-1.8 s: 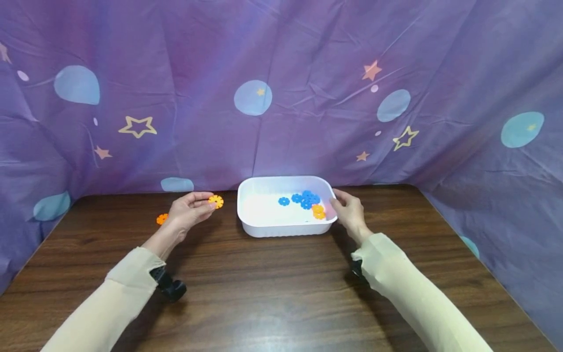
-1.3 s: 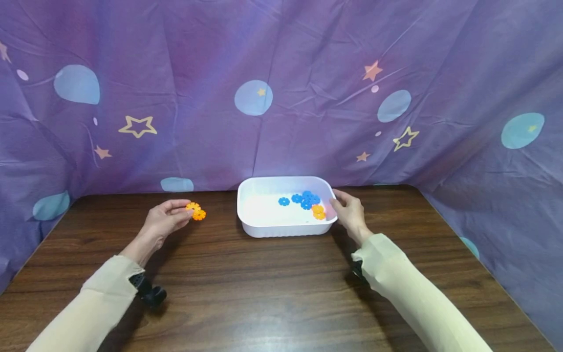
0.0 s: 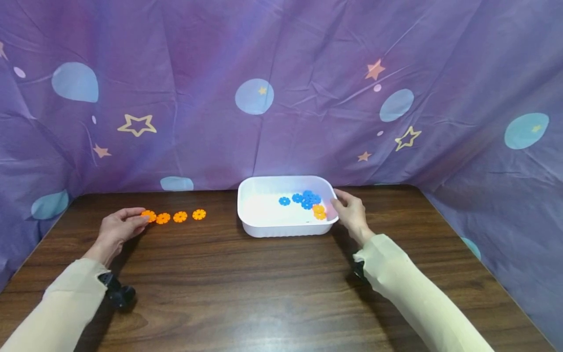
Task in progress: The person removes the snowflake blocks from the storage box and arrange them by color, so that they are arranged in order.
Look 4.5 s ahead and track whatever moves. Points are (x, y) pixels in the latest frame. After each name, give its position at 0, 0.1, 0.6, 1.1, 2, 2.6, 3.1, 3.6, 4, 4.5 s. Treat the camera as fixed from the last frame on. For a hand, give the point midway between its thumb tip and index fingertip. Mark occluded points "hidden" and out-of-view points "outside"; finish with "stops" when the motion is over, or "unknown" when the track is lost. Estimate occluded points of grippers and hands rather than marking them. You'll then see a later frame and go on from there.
left hand: (161, 213) (160, 213) (153, 215) (152, 217) (152, 218) (152, 213) (202, 196) (266, 189) (300, 191) (315, 198)

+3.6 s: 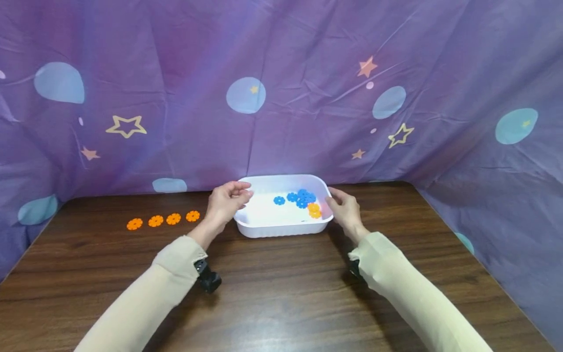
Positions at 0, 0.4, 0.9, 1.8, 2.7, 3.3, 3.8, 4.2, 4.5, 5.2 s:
left hand: (260, 189) (294, 190) (310, 197) (320, 204) (321, 206) (320, 207) (320, 206) (320, 207) (321, 207) (319, 201)

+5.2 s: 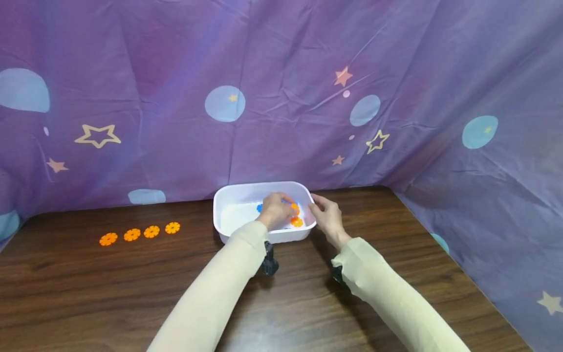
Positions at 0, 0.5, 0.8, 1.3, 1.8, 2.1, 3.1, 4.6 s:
orange snowflake block: (294, 209) (294, 203) (292, 201) (284, 198) (276, 198) (268, 198) (226, 209) (161, 227)
left hand: (302, 207) (302, 201) (300, 199) (292, 197) (283, 196) (275, 197) (234, 207) (173, 224)

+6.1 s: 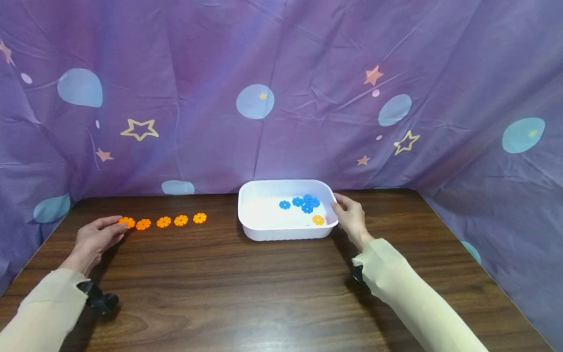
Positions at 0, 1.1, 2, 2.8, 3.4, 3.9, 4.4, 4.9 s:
left hand: (138, 220) (134, 224) (132, 221) (190, 198) (230, 192) (269, 194) (292, 200) (307, 204)

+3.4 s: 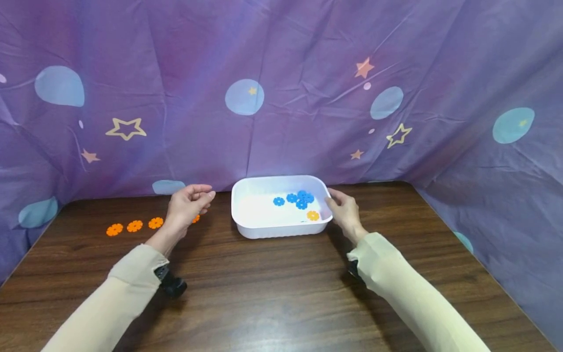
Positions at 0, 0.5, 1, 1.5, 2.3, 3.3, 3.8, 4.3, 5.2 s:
left hand: (223, 190) (262, 191) (286, 197) (301, 200) (320, 207) (322, 210) (322, 212) stops

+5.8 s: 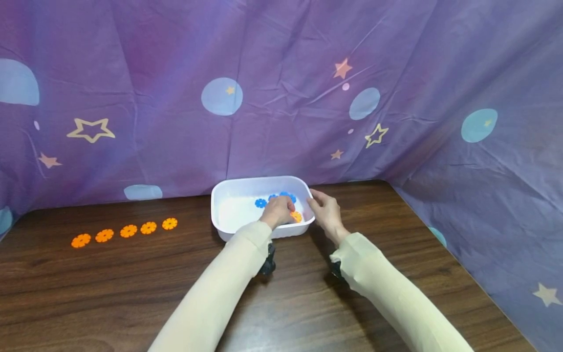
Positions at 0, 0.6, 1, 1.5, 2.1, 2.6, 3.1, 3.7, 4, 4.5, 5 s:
orange snowflake block: (296, 217) (295, 216) (294, 215) (292, 211) (289, 202) (283, 198) (273, 198) (256, 196) (250, 197) (230, 197) (216, 200)
left hand: (301, 215) (302, 214) (302, 213) (300, 210) (295, 201) (290, 197) (280, 196) (263, 194) (256, 196) (238, 195) (224, 198)

